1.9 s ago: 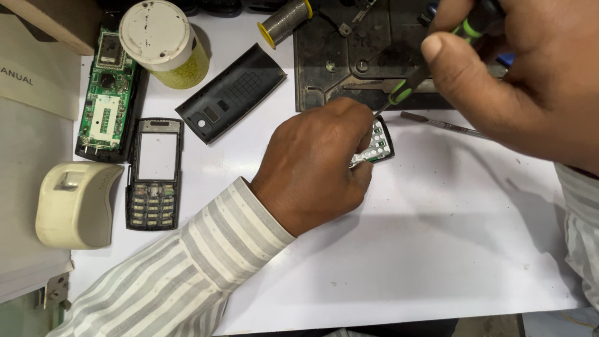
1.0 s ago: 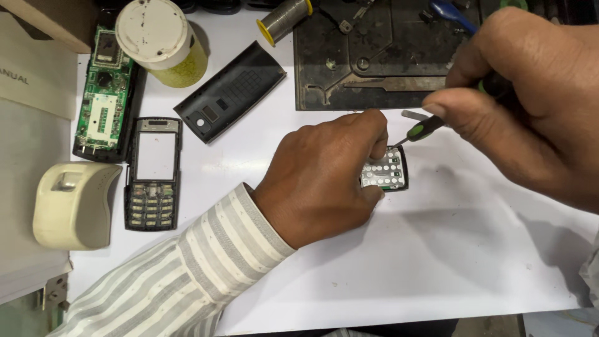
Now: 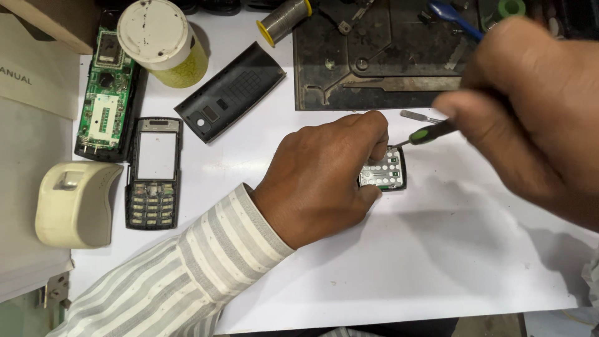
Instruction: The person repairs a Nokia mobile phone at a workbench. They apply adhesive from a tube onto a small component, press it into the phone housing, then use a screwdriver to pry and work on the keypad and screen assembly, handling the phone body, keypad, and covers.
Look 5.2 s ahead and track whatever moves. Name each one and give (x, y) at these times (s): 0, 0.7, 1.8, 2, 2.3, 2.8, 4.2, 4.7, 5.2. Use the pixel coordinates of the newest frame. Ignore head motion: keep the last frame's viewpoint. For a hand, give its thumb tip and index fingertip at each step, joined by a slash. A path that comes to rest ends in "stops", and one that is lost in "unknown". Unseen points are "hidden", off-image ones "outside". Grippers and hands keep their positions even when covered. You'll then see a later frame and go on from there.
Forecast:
green and black screwdriver: (447, 125) (450, 113) (421, 66) (433, 56) (416, 71) (429, 49) (426, 52) (421, 50) (403, 60)
phone body with exposed keypad and screen: (373, 170) (374, 171) (366, 152) stops
left hand: (368, 190)/(370, 154) (369, 185)/(368, 152) (366, 168)/(362, 130) stops
right hand: (450, 111)/(471, 97) (422, 144)/(451, 74) (435, 44)/(408, 41) (427, 45)/(434, 28) (420, 64)/(409, 44) (440, 40)/(428, 40) (467, 26)/(424, 29) (467, 13)/(417, 32) (433, 48)/(421, 28)

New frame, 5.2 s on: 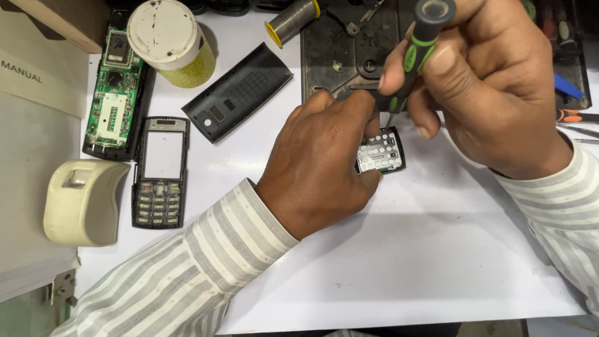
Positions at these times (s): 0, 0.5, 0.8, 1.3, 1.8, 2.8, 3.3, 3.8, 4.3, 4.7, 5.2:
green and black screwdriver: (413, 64) (427, 58) (430, 63) (431, 63) (433, 62) (423, 73) (407, 109) (407, 110) (409, 55) (446, 34) (464, 115)
left hand: (373, 172)/(368, 134) (372, 174)/(368, 136) (372, 173)/(367, 135) (371, 173)/(367, 135) (371, 174)/(367, 136) (368, 174)/(359, 156) (365, 167)/(355, 165) (365, 173)/(352, 170) (367, 175)/(351, 170) (372, 174)/(364, 131) (389, 174)/(369, 119)
right hand: (444, 52)/(431, 31) (465, 33)/(418, 44) (466, 51)/(421, 47) (476, 40)/(418, 51) (467, 43)/(414, 55) (400, 95)/(401, 78) (393, 136)/(394, 112) (401, 128)/(400, 111) (385, 64)/(391, 54) (423, 37)/(429, 53) (417, 125)/(409, 114)

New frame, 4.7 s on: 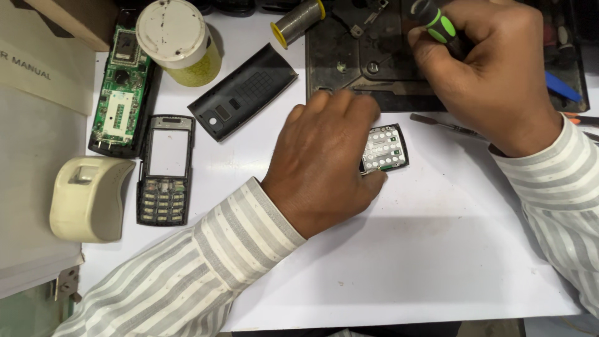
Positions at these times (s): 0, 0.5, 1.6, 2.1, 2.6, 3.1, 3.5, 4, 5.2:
green and black screwdriver: (449, 37) (467, 116) (455, 122) (528, 75) (522, 77) (525, 102) (510, 113) (502, 123) (476, 143)
phone body with exposed keypad and screen: (374, 151) (385, 150) (376, 173) (366, 173) (370, 177) (370, 149) (364, 148) (365, 147) (370, 150)
left hand: (375, 174)/(368, 132) (393, 174)/(373, 119) (381, 157)/(369, 124) (354, 142)/(341, 127) (378, 206)/(344, 159) (378, 174)/(365, 128) (374, 170)/(358, 131) (375, 171)/(359, 131) (379, 174)/(360, 141)
right hand: (426, 40)/(432, 55) (420, 126)/(411, 115) (428, 133)/(423, 111) (526, 69)/(507, 76) (529, 71)/(542, 77) (512, 106)/(579, 53) (487, 121)/(574, 60) (480, 134)/(551, 71) (471, 153)/(473, 124)

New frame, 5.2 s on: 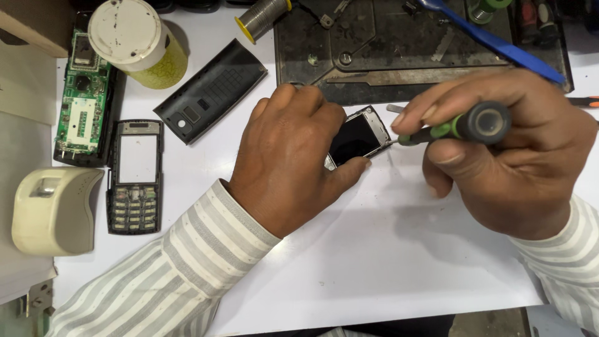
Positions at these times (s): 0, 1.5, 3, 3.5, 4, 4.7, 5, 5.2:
green and black screwdriver: (445, 131) (444, 130) (434, 127) (423, 133) (421, 130) (431, 125) (465, 113) (477, 123)
phone body with exposed keypad and screen: (346, 143) (358, 139) (348, 138) (348, 137) (349, 139) (348, 138) stops
left hand: (357, 168)/(335, 135) (358, 159)/(340, 129) (355, 161)/(337, 129) (356, 161)/(336, 130) (355, 158)/(337, 127) (353, 161)/(338, 123) stops
right hand: (439, 141)/(442, 111) (453, 132)/(502, 131) (434, 136)/(508, 125) (457, 132)/(486, 128) (433, 137)/(519, 138) (441, 121)/(432, 87) (450, 126)/(504, 80) (451, 126)/(512, 100)

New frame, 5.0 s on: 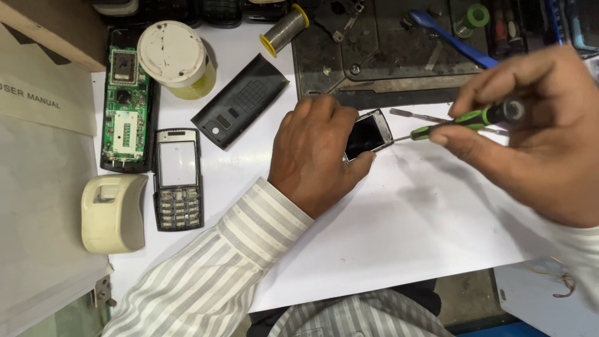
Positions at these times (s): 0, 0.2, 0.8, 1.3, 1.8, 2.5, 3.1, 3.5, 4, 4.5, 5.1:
green and black screwdriver: (459, 124) (466, 130) (460, 127) (460, 122) (461, 119) (468, 112) (442, 124) (414, 143) (405, 145) (384, 63) (489, 60)
right hand: (447, 133)/(486, 101) (447, 132)/(490, 112) (463, 136)/(478, 105) (491, 120)/(464, 105) (494, 118)/(468, 100) (504, 112)/(477, 92) (413, 143)/(427, 117) (397, 153)/(404, 137) (399, 154)/(396, 135) (368, 74)/(380, 67) (471, 57)/(478, 35)

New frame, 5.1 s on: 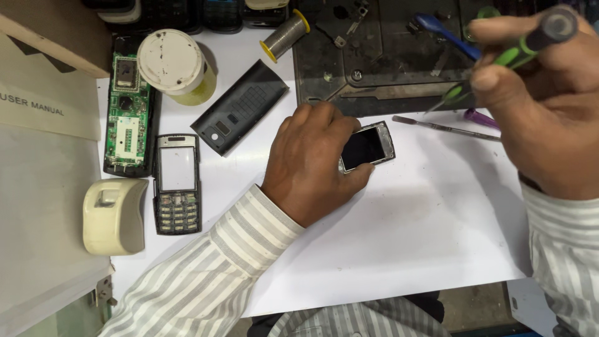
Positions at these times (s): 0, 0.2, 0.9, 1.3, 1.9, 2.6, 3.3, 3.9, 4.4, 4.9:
green and black screwdriver: (491, 70) (474, 90) (456, 91) (444, 80) (426, 100) (412, 109) (413, 111) (444, 87) (435, 100) (430, 101)
right hand: (471, 67)/(481, 44) (457, 92)/(480, 54) (433, 98)/(474, 51) (422, 90)/(472, 63) (446, 110)/(432, 89) (433, 107)/(443, 83) (439, 110)/(464, 89) (435, 120)/(446, 76) (441, 124)/(430, 83) (447, 125)/(429, 88)

